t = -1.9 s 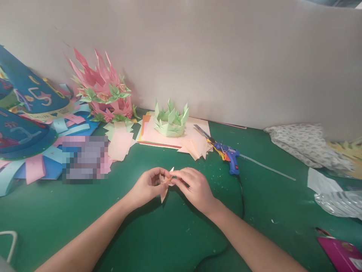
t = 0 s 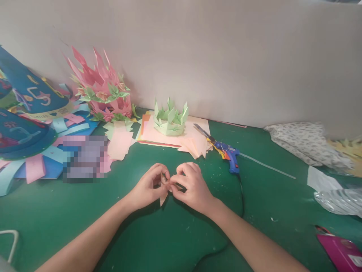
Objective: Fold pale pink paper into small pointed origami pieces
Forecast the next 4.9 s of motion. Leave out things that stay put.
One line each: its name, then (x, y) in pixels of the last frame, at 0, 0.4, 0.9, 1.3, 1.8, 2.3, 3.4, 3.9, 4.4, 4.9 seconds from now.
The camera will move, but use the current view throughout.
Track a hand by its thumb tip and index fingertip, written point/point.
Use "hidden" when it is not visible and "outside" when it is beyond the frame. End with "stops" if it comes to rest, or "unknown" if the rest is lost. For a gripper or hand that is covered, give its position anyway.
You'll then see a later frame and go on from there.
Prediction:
pale pink pointed origami piece: (165, 189) (165, 186) (165, 185) (165, 186) (167, 184) (167, 185) (170, 189) (171, 188) (160, 158) (145, 138)
left hand: (169, 186)/(169, 182) (170, 182)/(169, 179) (170, 182)/(168, 177) (170, 183)/(167, 178) (170, 180)/(170, 172) (171, 182)/(170, 174) (173, 184)/(171, 178) (173, 184)/(171, 179) (158, 161)/(156, 160) (149, 140)/(150, 136)
right hand: (173, 183)/(173, 185) (173, 179)/(173, 182) (172, 178)/(172, 181) (174, 179)/(172, 183) (176, 176)/(176, 181) (175, 178)/(173, 181) (175, 179)/(175, 184) (179, 177)/(175, 182) (194, 158)/(191, 152) (194, 157)/(193, 146)

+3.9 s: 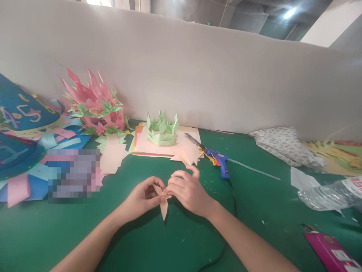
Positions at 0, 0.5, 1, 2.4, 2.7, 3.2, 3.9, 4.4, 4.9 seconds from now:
pale pink pointed origami piece: (163, 199) (152, 169) (138, 150) (142, 146) stops
pale pink paper square: hidden hidden (187, 153) (158, 179) (159, 183) (160, 184) (162, 181) (163, 181) (164, 187)
left hand: (166, 195)/(163, 190) (150, 172)/(149, 171) (142, 152)/(143, 148) (154, 173)/(153, 160) (156, 176)/(150, 157) (158, 176)/(155, 162) (160, 179)/(157, 163) (159, 178)/(160, 167) (164, 186)/(164, 183)
right hand: (171, 187)/(168, 193) (186, 167)/(183, 161) (185, 166)/(185, 155) (177, 186)/(162, 183) (178, 185)/(164, 185) (175, 187)/(164, 189) (171, 188)/(167, 188) (173, 181)/(176, 187) (174, 181)/(182, 188)

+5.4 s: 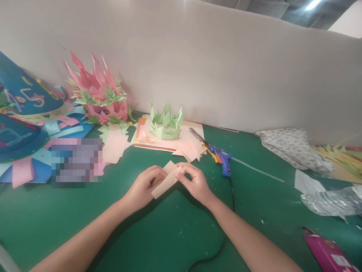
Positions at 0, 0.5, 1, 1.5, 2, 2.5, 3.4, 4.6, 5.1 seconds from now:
left hand: (165, 181)/(168, 181) (168, 181)/(166, 186) (168, 178)/(165, 178) (167, 177)/(160, 173) (168, 178)/(159, 174) (168, 178)/(160, 177) (165, 179)/(169, 174) (166, 183)/(169, 169) (167, 182)/(172, 168)
right hand: (178, 174)/(181, 180) (175, 177)/(179, 171) (173, 177)/(168, 175) (172, 177)/(168, 174) (171, 178)/(167, 174) (171, 177)/(168, 175) (175, 172)/(174, 180) (172, 176)/(181, 190) (171, 180)/(180, 194)

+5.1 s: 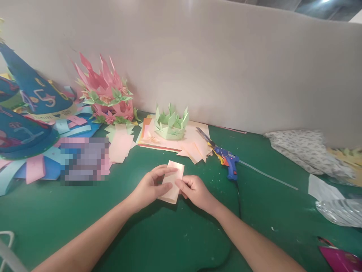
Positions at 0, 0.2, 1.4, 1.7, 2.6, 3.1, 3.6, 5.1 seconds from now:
pale pink paper square: (172, 182) (172, 181) (171, 182) (170, 184) (167, 178) stops
left hand: (173, 183)/(177, 169) (173, 182)/(177, 167) (170, 193)/(179, 172) (168, 197)/(174, 189) (153, 186)/(153, 186) (160, 176)/(159, 163) (154, 181)/(157, 179) (158, 182)/(161, 179)
right hand: (176, 180)/(186, 196) (176, 180)/(184, 196) (183, 173)/(182, 185) (190, 167)/(187, 173) (178, 176)/(183, 168) (179, 177)/(175, 168) (178, 180)/(171, 170) (176, 181)/(171, 182)

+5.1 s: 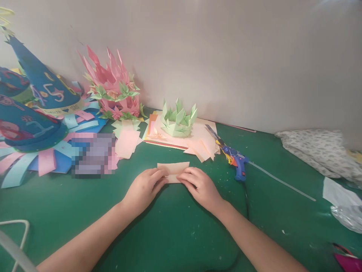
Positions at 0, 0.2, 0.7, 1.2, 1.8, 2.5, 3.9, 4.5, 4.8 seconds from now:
left hand: (165, 179)/(167, 177) (164, 177)/(166, 180) (164, 178)/(167, 182) (164, 175)/(166, 181) (164, 175)/(166, 180) (164, 175)/(166, 179) (171, 193)/(175, 183) (171, 191)/(176, 181) (167, 189)/(170, 187)
right hand: (184, 179)/(178, 180) (184, 179)/(177, 178) (183, 179)/(177, 177) (183, 179)/(177, 179) (182, 179)/(178, 179) (182, 178)/(179, 179) (183, 186)/(176, 179) (187, 187)/(181, 179) (192, 187)/(183, 177)

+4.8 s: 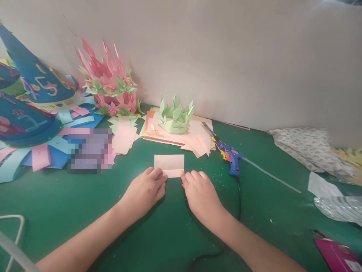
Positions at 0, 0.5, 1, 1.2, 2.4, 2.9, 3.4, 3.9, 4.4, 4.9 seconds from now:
pale pink paper square: (169, 166) (169, 167) (169, 166) (169, 168) (170, 177) stops
left hand: (164, 183)/(167, 181) (156, 179)/(156, 188) (168, 186)/(174, 179) (171, 189)/(175, 183) (167, 186)/(170, 186) (167, 185)/(170, 187) (167, 185)/(170, 187) (167, 186)/(170, 188) (168, 185)/(171, 188) (165, 183)/(170, 184)
right hand: (188, 181)/(179, 172) (185, 181)/(180, 173) (183, 178)/(180, 177) (183, 170)/(179, 163) (174, 176)/(173, 179) (176, 177)/(172, 179) (177, 178)/(172, 179) (178, 178)/(173, 179) (178, 180)/(173, 180) (181, 181)/(176, 183)

